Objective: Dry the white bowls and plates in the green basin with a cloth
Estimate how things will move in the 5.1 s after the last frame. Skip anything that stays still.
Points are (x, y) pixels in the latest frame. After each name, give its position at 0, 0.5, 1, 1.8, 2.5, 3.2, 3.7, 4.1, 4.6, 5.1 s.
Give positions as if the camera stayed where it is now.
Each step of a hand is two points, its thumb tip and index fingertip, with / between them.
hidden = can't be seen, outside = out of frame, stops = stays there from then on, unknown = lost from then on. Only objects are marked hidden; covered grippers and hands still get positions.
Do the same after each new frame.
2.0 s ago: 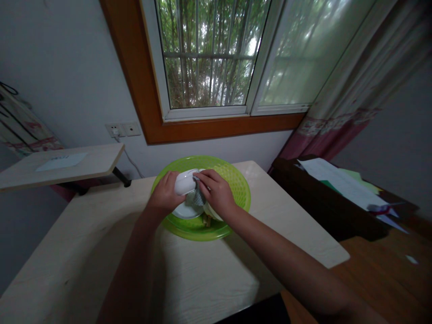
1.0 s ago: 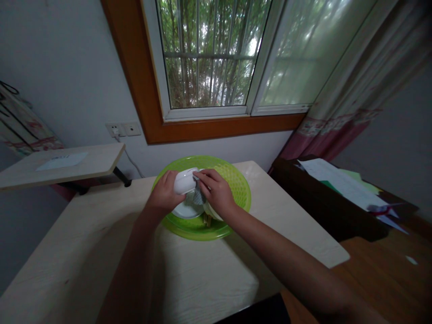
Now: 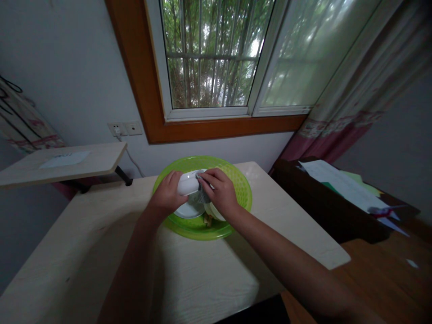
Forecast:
white bowl with red and black pattern: (188, 183) (187, 183) (188, 183) (188, 183) (188, 183) (188, 183) (185, 181) (183, 176) stops
grey-green cloth: (200, 196) (200, 196) (200, 196) (201, 197) (201, 196) (201, 196) (199, 196) (197, 191) (192, 192) (193, 192)
left hand: (184, 192)/(185, 178) (184, 192)/(184, 178) (185, 192)/(185, 178) (185, 191)/(186, 178) (184, 192)/(185, 178) (185, 193)/(185, 178) (184, 192)/(182, 176) (190, 188)/(177, 173) stops
right hand: (201, 180)/(196, 175) (201, 180)/(195, 176) (202, 180)/(196, 176) (202, 180)/(198, 176) (202, 180)/(197, 176) (202, 179)/(197, 176) (200, 182)/(194, 177) (202, 182)/(194, 170) (193, 195)/(183, 181) (193, 194)/(182, 182)

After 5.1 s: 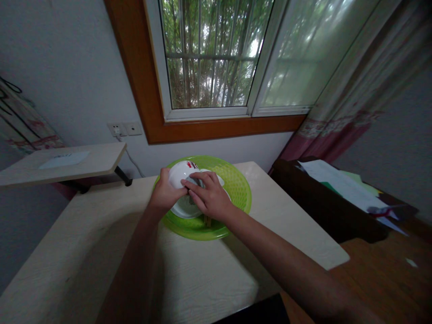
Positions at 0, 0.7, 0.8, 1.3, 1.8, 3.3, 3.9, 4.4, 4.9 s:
white bowl with red and black pattern: (182, 175) (193, 186) (194, 186) (188, 182) stops
grey-green cloth: (192, 192) (208, 202) (210, 202) (204, 198) stops
left hand: (187, 186)/(174, 174) (194, 199)/(187, 181) (195, 199)/(187, 181) (193, 194)/(182, 177) (192, 194)/(184, 177) (186, 194)/(185, 178) stops
right hand: (192, 194)/(181, 183) (209, 171)/(214, 170) (210, 170)/(214, 171) (203, 176)/(198, 167) (199, 180)/(193, 171) (202, 180)/(196, 174) stops

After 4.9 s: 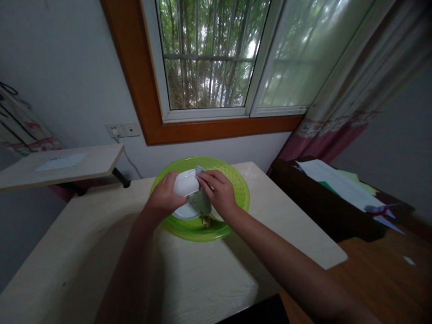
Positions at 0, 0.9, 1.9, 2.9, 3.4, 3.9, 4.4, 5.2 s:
left hand: (185, 195)/(181, 178) (183, 193)/(184, 179) (183, 194)/(185, 179) (184, 195)/(185, 179) (183, 194)/(183, 178) (187, 191)/(178, 175) (186, 190)/(174, 175) (185, 186)/(171, 174)

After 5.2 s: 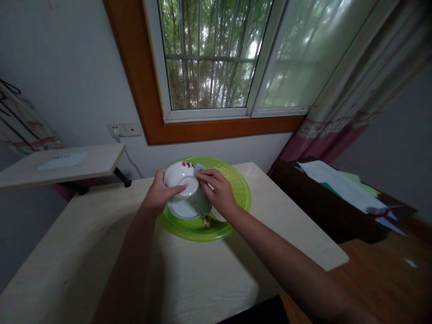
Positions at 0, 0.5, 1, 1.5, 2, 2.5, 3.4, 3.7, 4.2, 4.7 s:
grey-green cloth: (201, 198) (204, 198) (204, 201) (199, 197) (199, 194) (199, 193) (209, 204) (201, 200) (191, 187) (192, 188)
left hand: (186, 185)/(172, 174) (187, 192)/(173, 175) (191, 196)/(182, 178) (191, 194)/(181, 178) (187, 187)/(172, 172) (182, 176)/(173, 169) (187, 188)/(178, 171) (187, 189)/(175, 174) (188, 187)/(175, 175) (191, 191)/(180, 177)
right hand: (202, 181)/(194, 175) (208, 177)/(198, 172) (204, 175)/(199, 167) (202, 184)/(193, 171) (203, 180)/(195, 169) (194, 187)/(199, 166) (195, 187)/(197, 167) (194, 187)/(195, 166) (195, 194)/(181, 182) (195, 190)/(185, 175)

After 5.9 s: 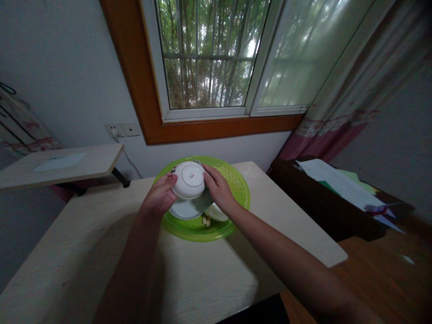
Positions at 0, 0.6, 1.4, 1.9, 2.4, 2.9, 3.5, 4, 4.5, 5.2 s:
white bowl with red and black pattern: (188, 179) (182, 179) (178, 179) (180, 181) (177, 178) (182, 182) (183, 181) (174, 173) (178, 174) (177, 177)
grey-green cloth: (203, 199) (198, 192) (191, 191) (192, 192) (195, 191) (204, 186) (200, 189) (192, 190) (194, 190) (191, 186)
left hand: (180, 175)/(184, 169) (175, 173)/(177, 169) (173, 174)/(175, 168) (177, 176)/(178, 170) (168, 173)/(170, 167) (178, 179)/(178, 172) (179, 182)/(177, 173) (160, 172)/(161, 162) (166, 173)/(168, 166) (173, 175)/(172, 166)
right hand: (204, 174)/(200, 165) (205, 181)/(193, 172) (195, 190)/(182, 183) (197, 189)/(183, 182) (205, 182)/(194, 176) (210, 176)/(201, 167) (202, 179)/(194, 169) (196, 185)/(189, 172) (201, 180)/(194, 167) (195, 187)/(186, 176)

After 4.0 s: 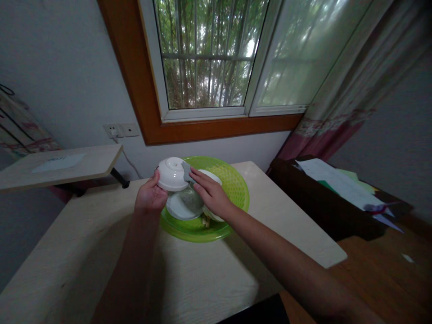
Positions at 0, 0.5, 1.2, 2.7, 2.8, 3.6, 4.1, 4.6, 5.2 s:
white bowl with red and black pattern: (173, 174) (177, 175) (177, 177) (176, 174) (177, 174) (182, 175) (185, 184) (181, 179) (182, 177)
left hand: (159, 172)/(160, 162) (165, 173)/(167, 166) (172, 175)/(171, 167) (172, 176)/(170, 167) (172, 176)/(170, 168) (177, 187)/(173, 177) (187, 197)/(183, 187) (179, 193)/(174, 183) (182, 192)/(184, 185)
right hand: (195, 186)/(188, 173) (200, 180)/(193, 167) (194, 188)/(185, 176) (194, 187)/(186, 175) (193, 186)/(187, 171) (201, 179)/(197, 162) (192, 194)/(181, 179) (201, 178)/(193, 168) (209, 166)/(203, 169)

